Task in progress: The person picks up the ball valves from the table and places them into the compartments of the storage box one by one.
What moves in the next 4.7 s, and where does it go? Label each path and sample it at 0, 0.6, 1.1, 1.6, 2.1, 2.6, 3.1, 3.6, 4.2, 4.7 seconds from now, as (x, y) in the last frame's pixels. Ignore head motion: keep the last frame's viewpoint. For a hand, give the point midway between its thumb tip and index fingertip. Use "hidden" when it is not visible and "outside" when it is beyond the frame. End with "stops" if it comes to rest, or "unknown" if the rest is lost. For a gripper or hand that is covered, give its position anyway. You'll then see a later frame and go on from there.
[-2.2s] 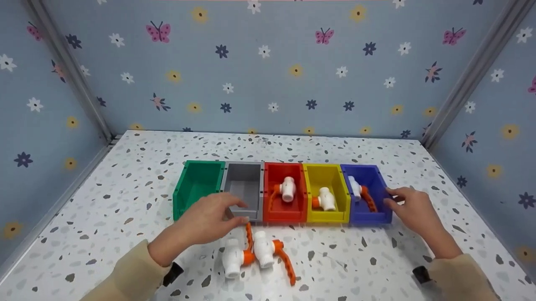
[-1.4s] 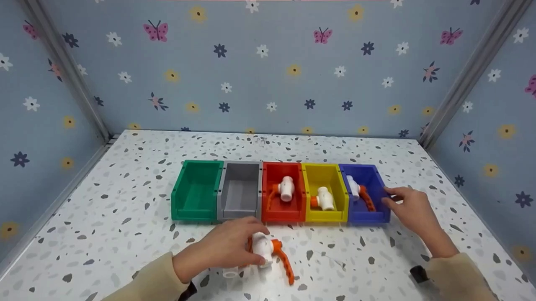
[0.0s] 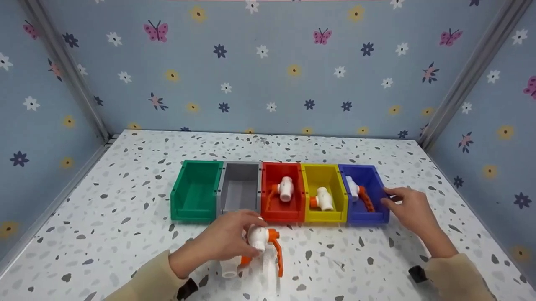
white ball valve with orange handle: (261, 238) (244, 206) (236, 187) (238, 180) (240, 177) (245, 178) (245, 181) (245, 184) stops
left hand: (260, 236) (240, 203) (230, 185) (234, 180) (235, 177) (240, 178) (241, 177) (242, 179) (243, 181) (246, 183)

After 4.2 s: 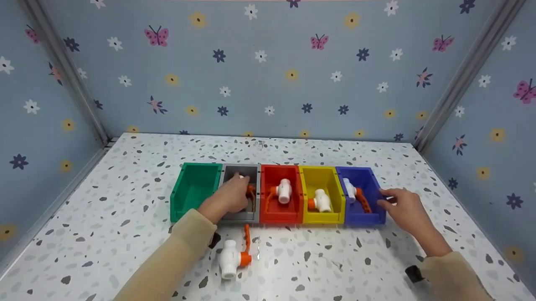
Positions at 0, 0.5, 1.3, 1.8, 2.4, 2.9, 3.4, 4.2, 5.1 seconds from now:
white ball valve with orange handle: (232, 259) (232, 259) (232, 259) (232, 259) (232, 259) (232, 259) (233, 260) (226, 252) (210, 228)
left hand: (242, 183) (245, 185) (241, 205) (233, 222) (238, 253) (237, 263) (237, 263) (231, 257) (212, 230)

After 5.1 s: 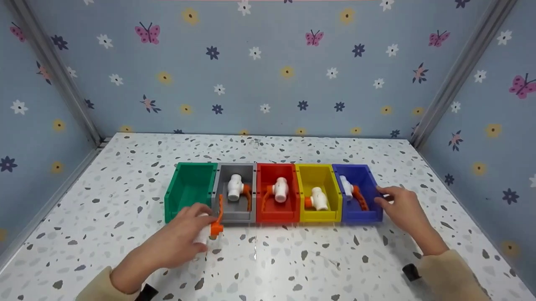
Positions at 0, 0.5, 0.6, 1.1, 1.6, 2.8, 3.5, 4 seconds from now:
white ball valve with orange handle: (205, 229) (196, 217) (194, 214) (191, 201) (191, 192) (195, 198) (195, 202) (196, 203)
left hand: (207, 231) (199, 217) (197, 215) (192, 200) (193, 191) (196, 198) stops

